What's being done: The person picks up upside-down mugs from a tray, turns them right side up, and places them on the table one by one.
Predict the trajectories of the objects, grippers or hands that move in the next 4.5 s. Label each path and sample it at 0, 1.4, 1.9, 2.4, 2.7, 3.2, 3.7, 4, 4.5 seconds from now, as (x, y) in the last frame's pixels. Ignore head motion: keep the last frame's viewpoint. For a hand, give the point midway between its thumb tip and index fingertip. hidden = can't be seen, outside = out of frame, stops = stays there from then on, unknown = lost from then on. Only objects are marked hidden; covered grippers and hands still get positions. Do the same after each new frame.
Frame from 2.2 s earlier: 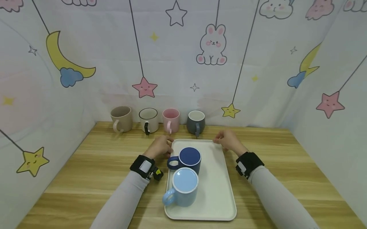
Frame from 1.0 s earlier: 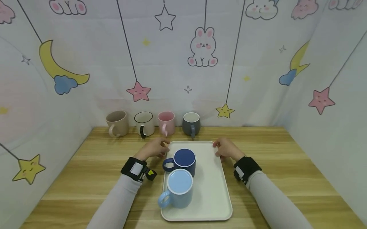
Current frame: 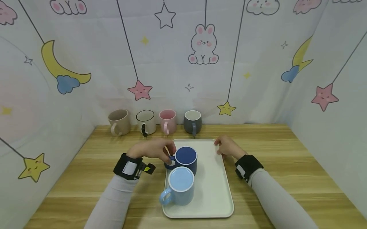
dark blue mug: (185, 160) (186, 154) (188, 141) (190, 132) (190, 124) (187, 118) stops
left hand: (171, 157) (170, 150) (171, 142) (174, 136) (175, 132) (175, 128) (175, 127) (176, 127) (179, 130)
right hand: (213, 148) (213, 148) (213, 149) (213, 148) (212, 149) (209, 141) (189, 133) (186, 133) (189, 132)

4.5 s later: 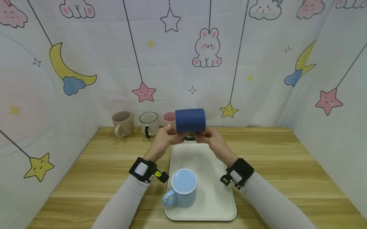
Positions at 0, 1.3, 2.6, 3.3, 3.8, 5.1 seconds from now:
dark blue mug: (190, 121) (188, 121) (216, 111) (221, 120) (220, 124) (217, 123)
left hand: (182, 132) (177, 141) (172, 153) stops
right hand: (192, 134) (195, 131) (217, 124) (220, 130) (219, 132) (215, 128)

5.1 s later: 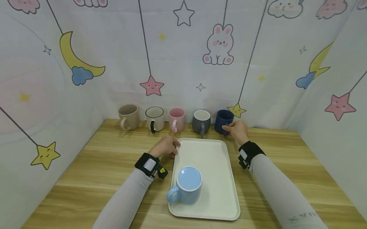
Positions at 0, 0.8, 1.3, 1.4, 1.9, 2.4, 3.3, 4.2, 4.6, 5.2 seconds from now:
left hand: (176, 149) (176, 149) (176, 149) (176, 149) (176, 149) (177, 149) (183, 149) (175, 184) (174, 184) (174, 179)
right hand: (221, 127) (221, 126) (219, 140) (220, 143) (220, 146) (220, 151) stops

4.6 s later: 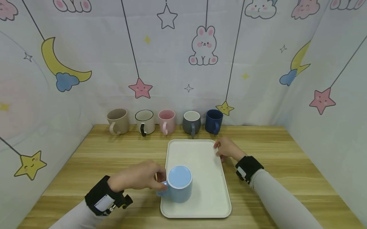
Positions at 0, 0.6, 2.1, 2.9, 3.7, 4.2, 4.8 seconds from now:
light blue mug: (179, 184) (180, 182) (190, 147) (195, 133) (198, 122) (200, 123) (193, 123)
left hand: (163, 185) (164, 180) (173, 151) (179, 140) (185, 133) (187, 133) (187, 138)
right hand: (212, 151) (212, 151) (211, 147) (200, 143) (194, 143) (194, 139) (195, 136)

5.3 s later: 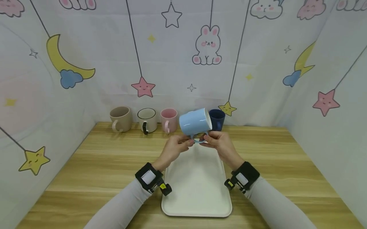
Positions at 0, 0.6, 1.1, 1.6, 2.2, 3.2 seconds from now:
light blue mug: (196, 123) (201, 119) (217, 111) (239, 108) (241, 119) (238, 124)
left hand: (190, 139) (172, 146) (169, 153) stops
right hand: (199, 136) (204, 133) (219, 124) (236, 121) (238, 128) (235, 130)

